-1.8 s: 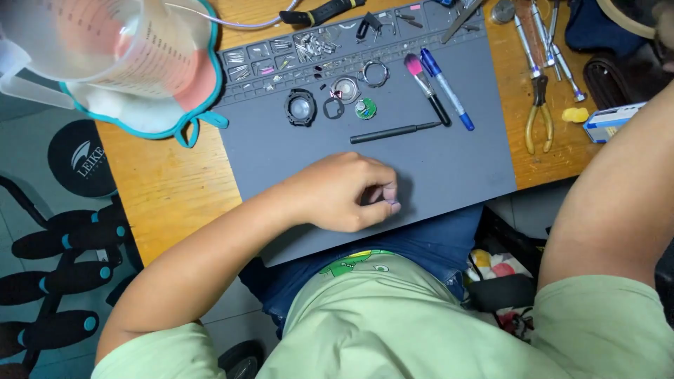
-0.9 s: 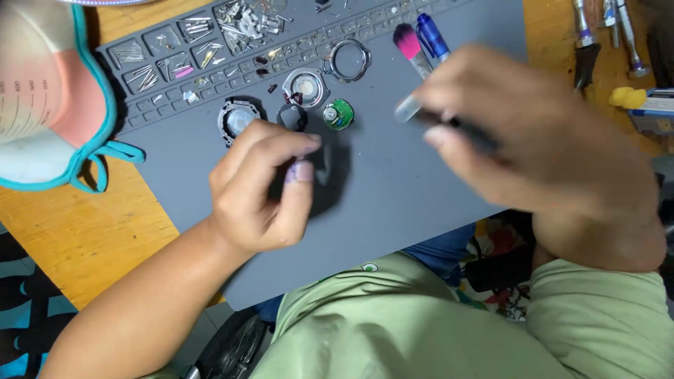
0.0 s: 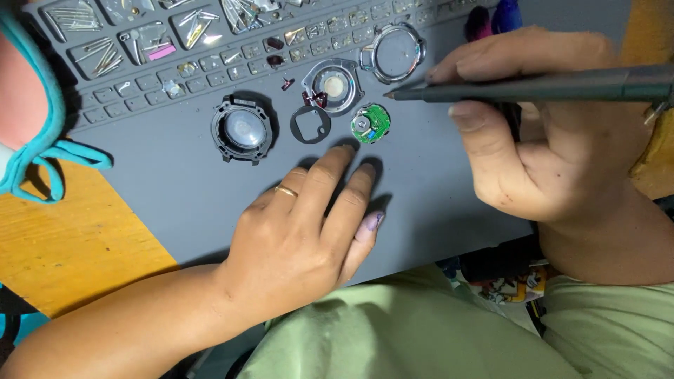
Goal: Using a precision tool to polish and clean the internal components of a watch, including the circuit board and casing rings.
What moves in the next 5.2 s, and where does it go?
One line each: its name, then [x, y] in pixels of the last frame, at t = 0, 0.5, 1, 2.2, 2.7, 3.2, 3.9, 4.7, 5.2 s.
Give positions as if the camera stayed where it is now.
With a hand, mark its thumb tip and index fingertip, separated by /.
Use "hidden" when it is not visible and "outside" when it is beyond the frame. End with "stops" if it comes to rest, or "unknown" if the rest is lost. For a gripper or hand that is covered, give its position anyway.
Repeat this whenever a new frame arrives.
black precision screwdriver: [532, 89] [522, 98] [514, 102] [507, 152] [510, 150] [496, 186] [471, 179] [455, 157] [450, 169]
round green watch circuit board: [370, 123] [370, 123] [361, 127] [375, 129] [375, 128] [376, 128] [371, 136] [374, 182] [371, 158]
left hand: [379, 208]/[369, 165] [376, 209]/[369, 164] [383, 219]/[386, 183] [375, 210]/[356, 196] [377, 209]/[359, 192] [380, 208]/[364, 187] [383, 228]/[389, 182] [385, 227]/[375, 205] [360, 198]/[361, 184]
right hand: [462, 97]/[471, 65] [459, 109]/[462, 79] [455, 117]/[457, 88] [429, 164]/[452, 137] [434, 158]/[459, 133] [422, 177]/[451, 156] [412, 205]/[428, 178] [398, 190]/[424, 168] [423, 232]/[434, 210]

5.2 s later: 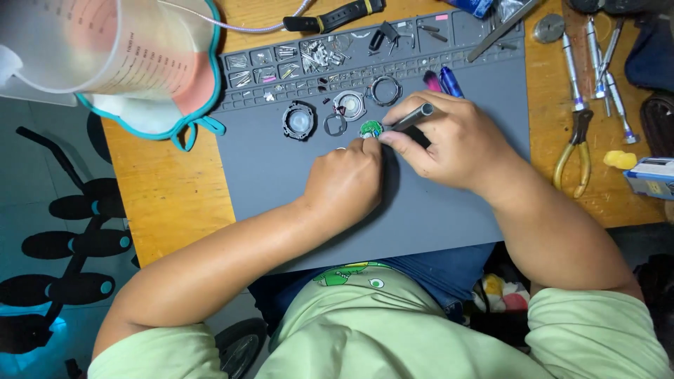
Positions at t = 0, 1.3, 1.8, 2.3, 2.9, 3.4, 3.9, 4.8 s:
round green watch circuit board: [371, 131] [366, 134] [367, 119] stops
left hand: [364, 165]/[367, 158] [328, 118]/[320, 106] [371, 151]/[365, 125] [371, 153]/[364, 121] [374, 162]/[363, 122] [372, 156]/[355, 124] [370, 164]/[360, 130] [368, 155]/[356, 134]
right hand: [386, 134]/[391, 123] [384, 140]/[389, 127] [378, 135]/[384, 119] [391, 137]/[382, 113] [391, 128]/[389, 109] [397, 125]/[398, 92] [397, 120]/[397, 88] [391, 130]/[397, 104]

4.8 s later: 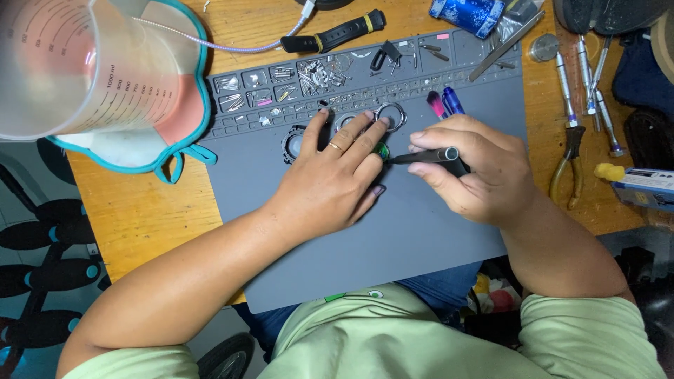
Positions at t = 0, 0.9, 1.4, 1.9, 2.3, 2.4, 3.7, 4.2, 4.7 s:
black precision screwdriver: [423, 157] [426, 159] [416, 152] [422, 147] [421, 147] [423, 143] [433, 135] [432, 136] [457, 99]
left hand: [381, 186]/[368, 166] [376, 169]/[374, 156] [378, 170]/[375, 151] [382, 174]/[375, 154] [382, 173]/[378, 150] [381, 171]/[378, 150] [377, 171]/[373, 149] stops
right hand: [411, 165]/[420, 141] [407, 165]/[417, 144] [409, 159]/[412, 135] [415, 155]/[418, 122] [412, 155]/[417, 121] [415, 157]/[417, 118] [419, 148]/[426, 109] [419, 144]/[428, 112] [455, 103]/[472, 89]

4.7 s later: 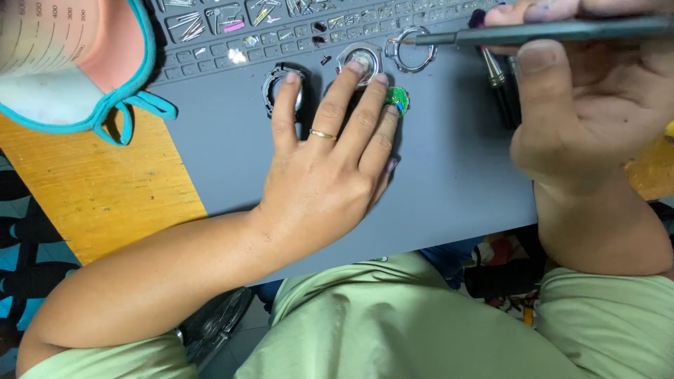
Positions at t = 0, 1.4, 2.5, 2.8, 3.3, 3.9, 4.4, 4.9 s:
black precision screwdriver: [542, 34] [466, 11] [524, 13] [551, 52] [523, 72] [482, 113] [492, 104] [486, 90]
left hand: [393, 145]/[391, 112] [380, 117]/[367, 28] [387, 125]/[384, 35] [390, 152]/[391, 132] [402, 167]/[391, 145] [400, 169]/[381, 151] stops
right hand: [537, 41]/[579, 14] [479, 6]/outside outside/[531, 15] [532, 49]/[569, 19] [495, 64]/[536, 42] [438, 117]/[473, 88] [455, 119]/[475, 65] [461, 111]/[488, 45]

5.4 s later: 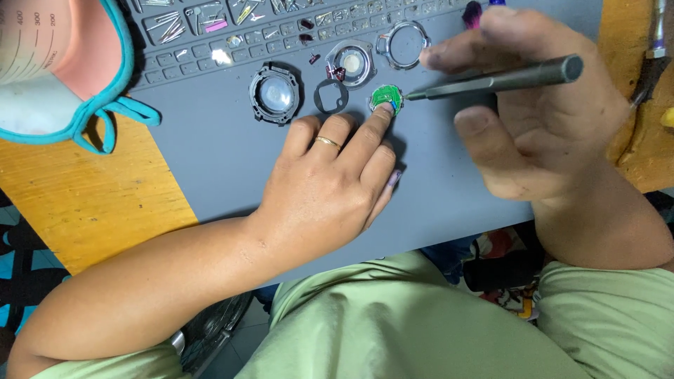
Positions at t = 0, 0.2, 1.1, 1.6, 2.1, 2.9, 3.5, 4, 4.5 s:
black precision screwdriver: [493, 82] [489, 98] [485, 94] [483, 88] [491, 76] [580, 27] outside outside outside
left hand: [394, 171]/[375, 154] [394, 171]/[375, 154] [393, 170]/[373, 156] [394, 171]/[374, 153] [394, 168]/[372, 152] [389, 173]/[368, 158] [384, 176]/[372, 154] [389, 195]/[375, 162] [391, 197]/[377, 165]
right hand: [469, 104]/[495, 29] [446, 114]/[473, 59] [436, 107]/[463, 59] [438, 103]/[473, 51] [465, 85]/[489, 36] [544, 14]/[556, 3] [661, 11]/[642, 7] outside outside

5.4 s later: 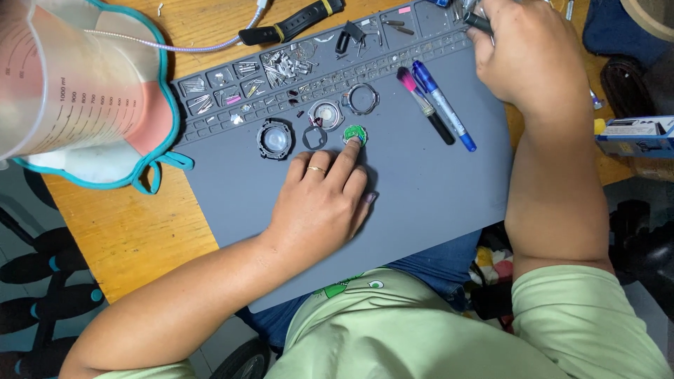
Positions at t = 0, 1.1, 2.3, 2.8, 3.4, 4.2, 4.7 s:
black precision screwdriver: [480, 23] hidden [399, 130] [404, 128] [400, 131] [399, 132] [428, 100]
metal tweezers: [469, 9] hidden [389, 118] [392, 117] [390, 120] [388, 119] [419, 95]
left hand: [372, 195]/[356, 173] [371, 191]/[357, 167] [350, 171]/[356, 163] [348, 171]/[356, 163] [350, 171]/[357, 163] [354, 171]/[355, 165] [375, 186]/[359, 168]

